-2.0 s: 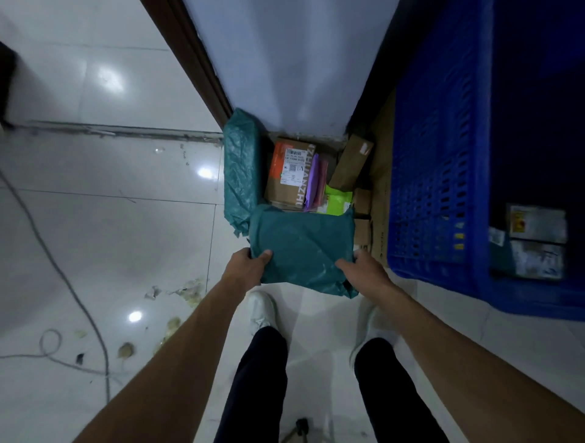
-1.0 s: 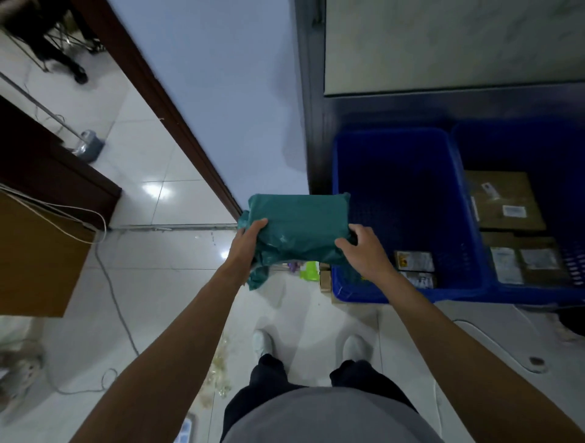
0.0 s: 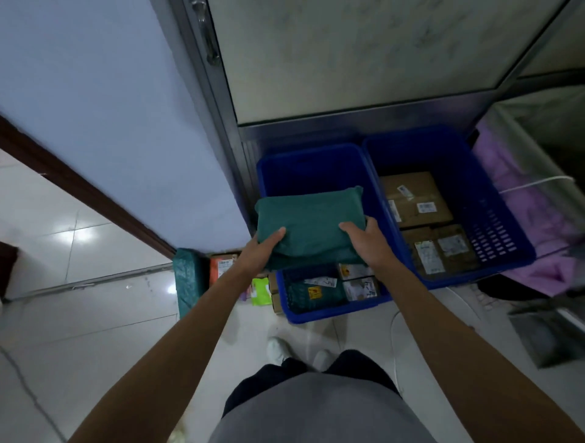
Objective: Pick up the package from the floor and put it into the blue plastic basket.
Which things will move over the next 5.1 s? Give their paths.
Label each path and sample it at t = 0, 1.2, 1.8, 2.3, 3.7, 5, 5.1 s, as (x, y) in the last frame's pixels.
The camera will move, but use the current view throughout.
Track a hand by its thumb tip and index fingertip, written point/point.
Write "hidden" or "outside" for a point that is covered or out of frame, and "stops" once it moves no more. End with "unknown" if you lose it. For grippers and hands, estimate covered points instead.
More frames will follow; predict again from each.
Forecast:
green mailer bag marked -4: (310, 228) (361, 184) (361, 184) (353, 191) (311, 258) (308, 264) (308, 263)
left hand: (284, 228)/(280, 230) (342, 195)/(304, 184) (326, 166)/(316, 180) (322, 174)/(308, 187) (301, 255)/(277, 258) (296, 273)/(281, 270) (297, 272)/(280, 268)
right hand: (341, 222)/(355, 217) (412, 151)/(393, 174) (391, 153)/(391, 144) (380, 165)/(379, 167) (328, 255)/(328, 252) (314, 265)/(333, 244) (317, 270)/(331, 245)

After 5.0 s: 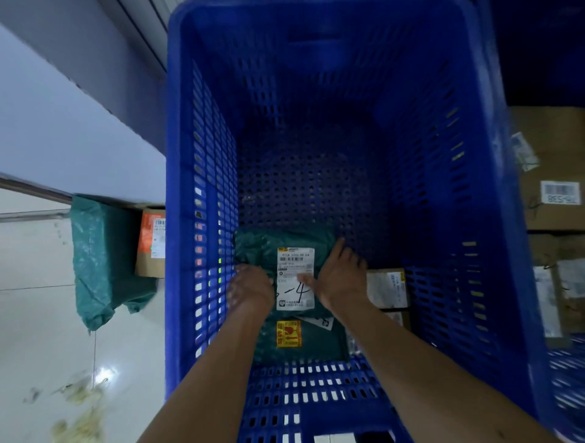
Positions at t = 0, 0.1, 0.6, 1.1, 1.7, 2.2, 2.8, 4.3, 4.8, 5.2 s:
large green mailer bag: (105, 260) (105, 260) (105, 260) (105, 260) (105, 260) (105, 260) (105, 260) (81, 263) outside outside
left hand: (261, 283)/(234, 271) (261, 286)/(230, 270) (282, 322)/(257, 279) (194, 375)/(175, 287) outside outside outside (62, 288)/(73, 281) outside/(0, 310) outside
right hand: (298, 276)/(343, 237) (302, 287)/(339, 242) (309, 350)/(337, 294) outside/(324, 407) outside outside outside/(73, 429) (65, 286)/(103, 279) outside/(30, 310) outside

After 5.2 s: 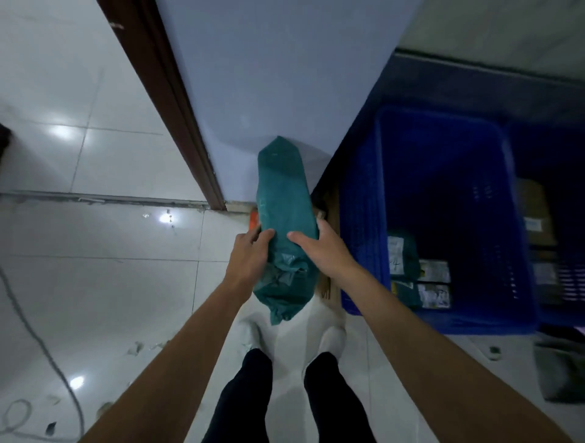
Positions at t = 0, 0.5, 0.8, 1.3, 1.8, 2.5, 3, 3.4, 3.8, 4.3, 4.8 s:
large green mailer bag: (286, 227) (481, 265) outside outside outside outside outside outside outside outside outside
left hand: (272, 228)/(281, 234) (474, 260)/(484, 282) outside outside outside outside outside outside outside outside outside
right hand: (287, 232)/(297, 224) (562, 273)/(534, 256) outside outside outside outside outside outside outside outside outside

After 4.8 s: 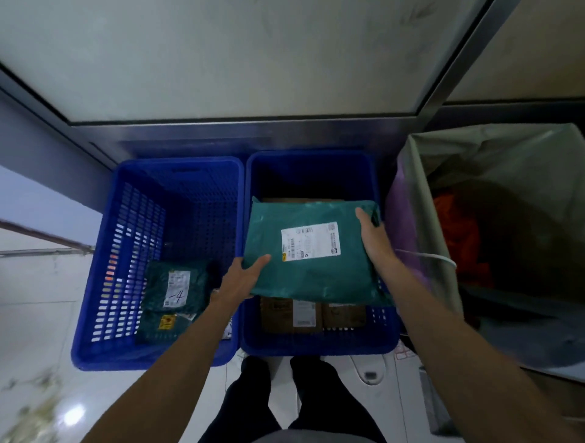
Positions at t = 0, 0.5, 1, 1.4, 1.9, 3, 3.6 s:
large green mailer bag: (314, 250) (309, 299) stops
left hand: (268, 254)/(252, 260) (288, 325)/(258, 317) (284, 330)/(270, 333) (287, 313)/(271, 314) (273, 291)/(245, 268) outside outside
right hand: (357, 205)/(368, 221) (335, 283)/(342, 285) (325, 310)/(339, 309) (323, 314)/(330, 315) (297, 293)/(303, 300) (50, 398)/(69, 402) (9, 362)/(34, 355)

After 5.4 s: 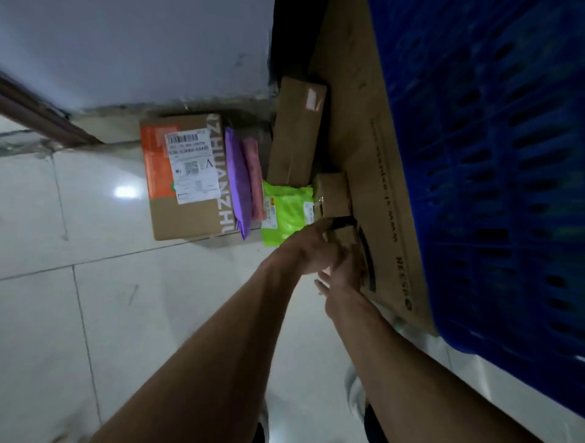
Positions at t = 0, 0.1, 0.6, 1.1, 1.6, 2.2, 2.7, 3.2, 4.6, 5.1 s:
small cardboard box with white label: (343, 245) (343, 243) (336, 265) hidden hidden hidden hidden outside outside outside
left hand: (340, 248)/(347, 220) (333, 250)/(339, 223) (326, 245)/(311, 272) unknown
right hand: (335, 250)/(325, 254) (335, 247)/(323, 248) (374, 243)/(349, 258) unknown

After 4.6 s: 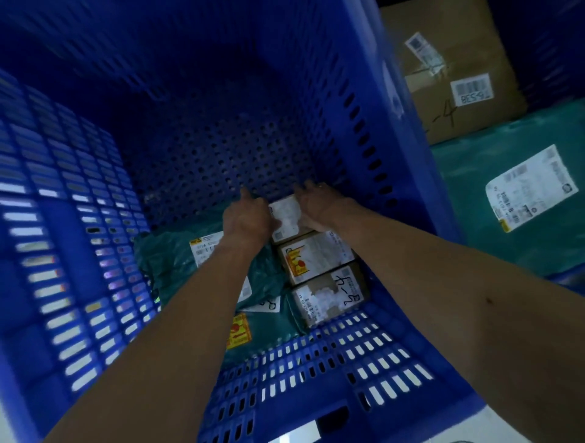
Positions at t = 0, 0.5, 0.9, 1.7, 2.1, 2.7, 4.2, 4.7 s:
small cardboard box with yellow sticker: (153, 285) (153, 285) (153, 285) (153, 285) (153, 285) (153, 285) (93, 331) outside
left hand: (278, 220)/(263, 207) (291, 247)/(280, 214) (307, 329)/(271, 239) unknown
right hand: (300, 220)/(298, 179) (319, 258)/(324, 219) (323, 324)/(342, 268) outside outside (48, 407)/(66, 412) (90, 343)/(103, 340) outside

